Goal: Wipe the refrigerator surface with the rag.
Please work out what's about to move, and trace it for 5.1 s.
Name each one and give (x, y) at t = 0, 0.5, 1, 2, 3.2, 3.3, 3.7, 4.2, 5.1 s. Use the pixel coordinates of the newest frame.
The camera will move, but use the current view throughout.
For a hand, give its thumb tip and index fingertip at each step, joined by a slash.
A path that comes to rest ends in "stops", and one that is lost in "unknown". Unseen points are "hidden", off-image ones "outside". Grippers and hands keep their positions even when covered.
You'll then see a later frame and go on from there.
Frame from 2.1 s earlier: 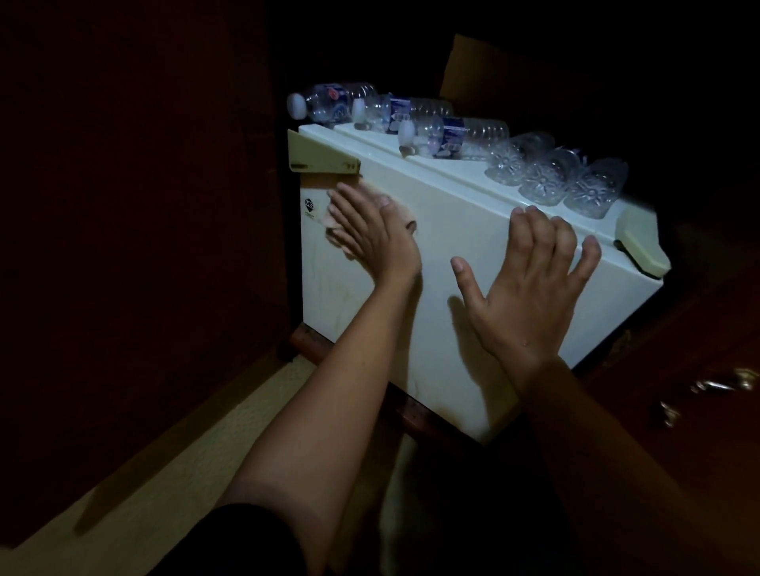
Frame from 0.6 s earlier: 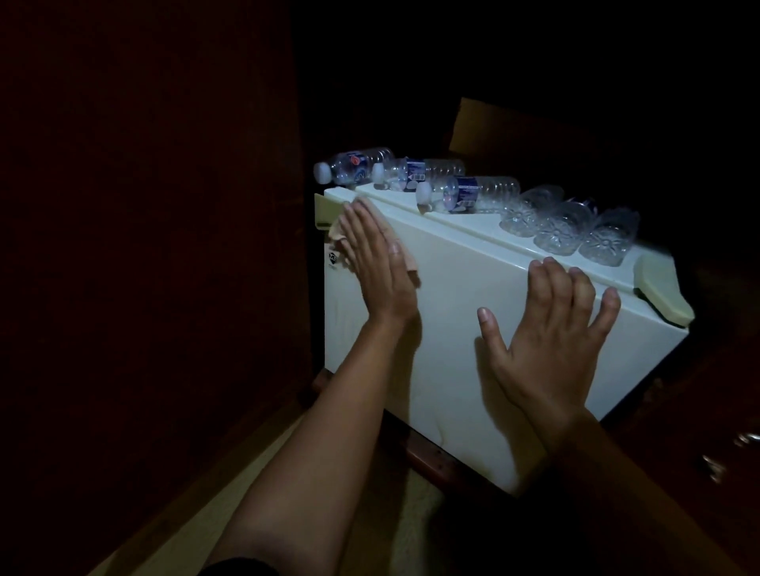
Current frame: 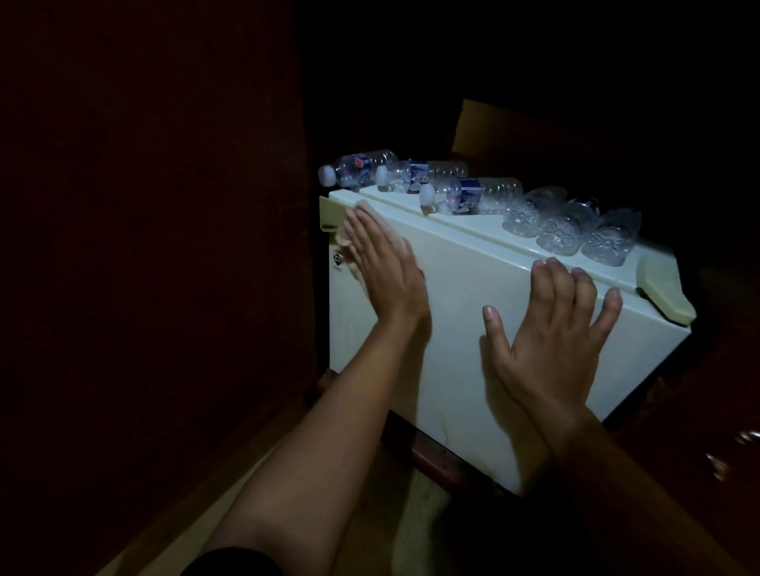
pale pink rag: (356, 235) (332, 226) (364, 258) (343, 276) (348, 303) (355, 285) (346, 351) (346, 364) (377, 339)
left hand: (393, 237)/(355, 214) (350, 215)/(322, 212) (376, 247)/(348, 233) (361, 264)/(333, 251) (345, 286)/(328, 292) (356, 265)/(333, 258) (334, 335)/(327, 338) (337, 347)/(328, 350) (376, 325)/(356, 314)
right hand: (499, 305)/(552, 264) (501, 304)/(551, 265) (469, 267)/(484, 227) (475, 286)/(479, 258) (453, 275)/(473, 235) (459, 274)/(474, 234) (471, 281)/(473, 234) stops

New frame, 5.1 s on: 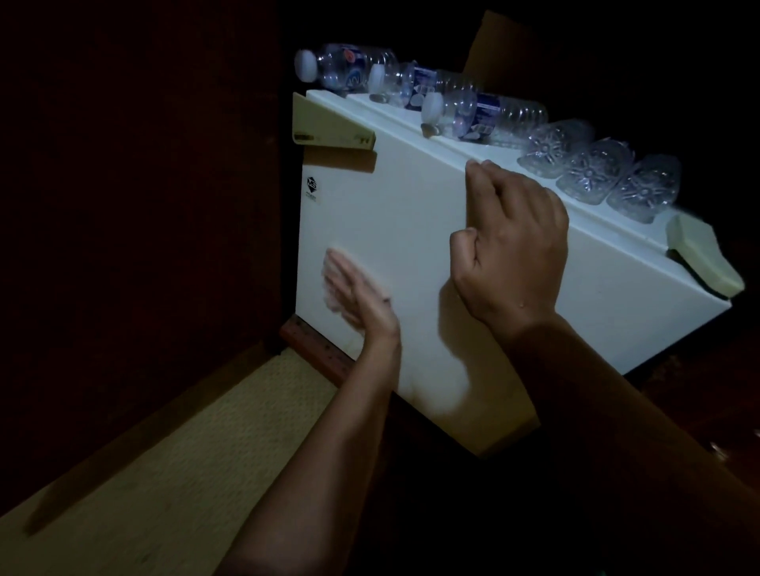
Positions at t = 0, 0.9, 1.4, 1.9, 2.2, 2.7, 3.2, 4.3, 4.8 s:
pale pink rag: (351, 285) (388, 317) (380, 325) (401, 361) (426, 333) (423, 332) (469, 349) (442, 403) (425, 339)
left hand: (352, 268)/(329, 253) (411, 331)/(375, 317) (377, 298)/(359, 301) (401, 340)/(379, 334) (468, 341)/(441, 305) (463, 337)/(436, 304) (520, 355)/(492, 320) (467, 392)/(432, 369) (458, 322)/(414, 299)
right hand: (477, 226)/(487, 164) (476, 231)/(487, 165) (528, 269)/(528, 189) (541, 269)/(537, 188) (542, 271)/(538, 189) (529, 278)/(536, 191) (687, 369)/(753, 304) (699, 370)/outside (696, 368)/outside

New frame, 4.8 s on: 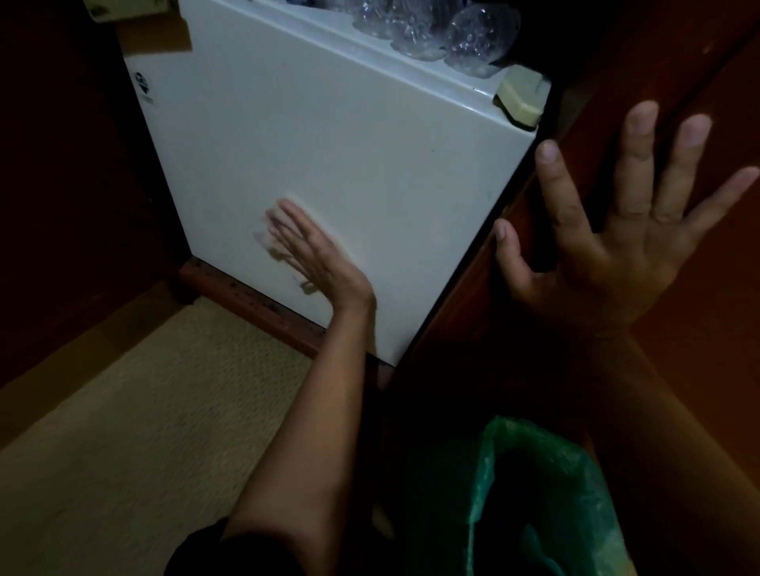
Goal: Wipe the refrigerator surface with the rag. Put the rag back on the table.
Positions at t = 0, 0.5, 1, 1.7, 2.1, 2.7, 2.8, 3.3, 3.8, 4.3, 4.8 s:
pale pink rag: (294, 243) (343, 143) (398, 143) (390, 274) (375, 325) (371, 267) (368, 270) (359, 337) (315, 424) hidden hidden
left hand: (321, 218)/(279, 204) (407, 163)/(373, 102) (461, 211)/(466, 135) (427, 321)/(440, 276) (406, 369)/(407, 323) (415, 295)/(409, 249) (410, 298)/(399, 249) (340, 344)/(365, 284) (291, 406)/(296, 388) unknown
right hand: (508, 207)/(569, 135) (510, 212)/(566, 138) (512, 209)/(572, 135) (514, 204)/(572, 137) (515, 203)/(574, 140) (517, 202)/(572, 141) (515, 204)/(569, 143) (442, 317)/(457, 271) (317, 436)/(326, 416) unknown

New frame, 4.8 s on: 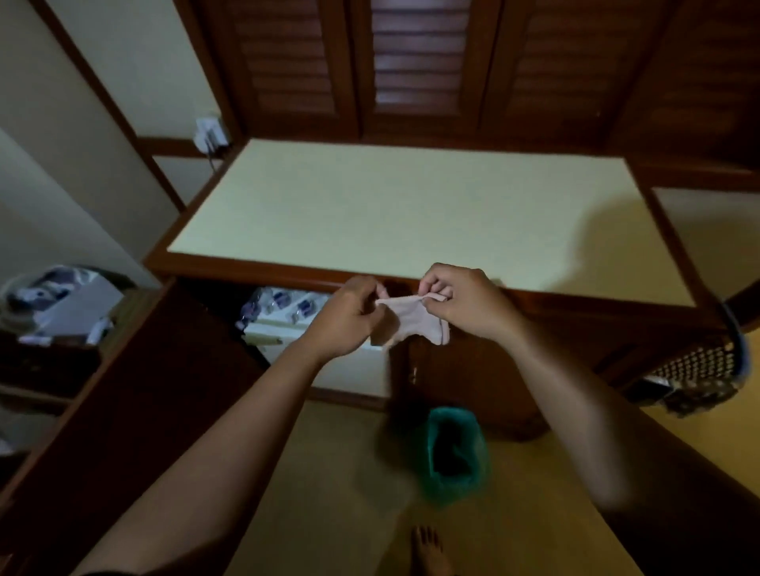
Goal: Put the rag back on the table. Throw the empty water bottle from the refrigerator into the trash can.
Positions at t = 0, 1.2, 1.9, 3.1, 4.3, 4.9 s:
pale pink rag: (411, 319) (411, 249) (410, 253) hidden hidden hidden
empty clear bottle with blue label: (352, 306) (352, 306) (352, 306) (352, 305) (436, 449) hidden
empty clear bottle with blue label: (369, 305) (369, 305) (369, 305) (368, 301) (461, 457) hidden
left hand: (382, 309)/(384, 304) (401, 249)/(402, 226) (310, 349)/(312, 341) (354, 321)/(343, 312) (438, 459)/(436, 438) (418, 442)/(413, 425)
right hand: (430, 302)/(423, 297) (411, 256)/(422, 235) (348, 351)/(349, 340) (363, 314)/(380, 304) (458, 468)/(471, 461) (441, 453)/(450, 436)

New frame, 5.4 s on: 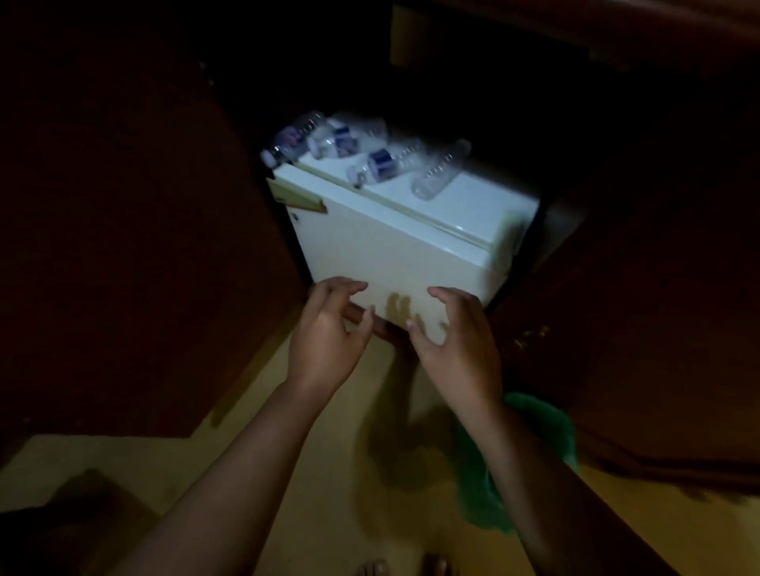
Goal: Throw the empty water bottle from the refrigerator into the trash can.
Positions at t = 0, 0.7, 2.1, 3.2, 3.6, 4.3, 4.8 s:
empty bottle with blue and red label: (292, 139) (292, 139) (292, 139) (292, 139) (292, 139) (305, 138) (304, 183)
empty clear bottle with blue label: (347, 140) (347, 140) (347, 140) (347, 140) (347, 140) (343, 130) (361, 176)
empty clear bottle with blue label: (386, 163) (391, 161) (464, 401) hidden hidden hidden hidden
empty clear plastic bottle: (441, 169) (444, 155) (515, 445) hidden hidden hidden hidden
left hand: (368, 311)/(363, 287) (384, 179)/(372, 147) (465, 441)/(454, 401) (382, 328)/(373, 305) (305, 185)/(290, 161) (302, 148)/(293, 124) (312, 201)/(292, 170)
right hand: (409, 325)/(430, 293) (398, 173)/(422, 147) (497, 469)/(509, 442) (415, 353)/(430, 323) (327, 180)/(346, 150) (333, 156)/(331, 137) (349, 200)/(350, 181)

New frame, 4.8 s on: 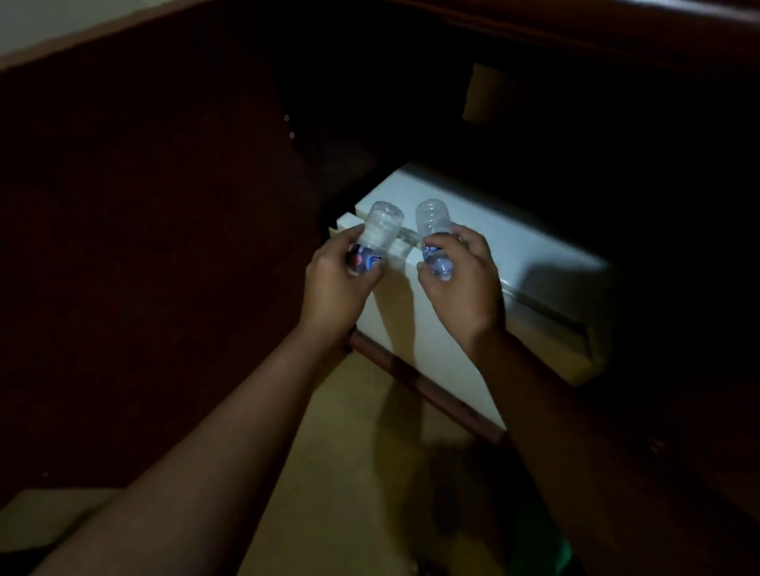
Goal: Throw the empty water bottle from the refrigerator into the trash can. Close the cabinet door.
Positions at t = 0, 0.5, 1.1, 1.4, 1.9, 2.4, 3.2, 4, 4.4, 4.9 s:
empty bottle with blue and red label: (373, 241) (557, 514) outside outside hidden hidden hidden hidden hidden hidden
empty clear bottle with blue label: (436, 238) outside outside outside hidden hidden hidden hidden hidden hidden
dark wooden cabinet door: (148, 249) (148, 249) (148, 249) (148, 249) (148, 249) (148, 249) (245, 306) (393, 282) (421, 277) (415, 269)
left hand: (381, 265)/(363, 228) (560, 549)/(549, 493) outside outside/(599, 571) (449, 507)/(443, 476) unknown
right hand: (422, 266)/(426, 245) outside outside outside outside/(538, 559) outside unknown

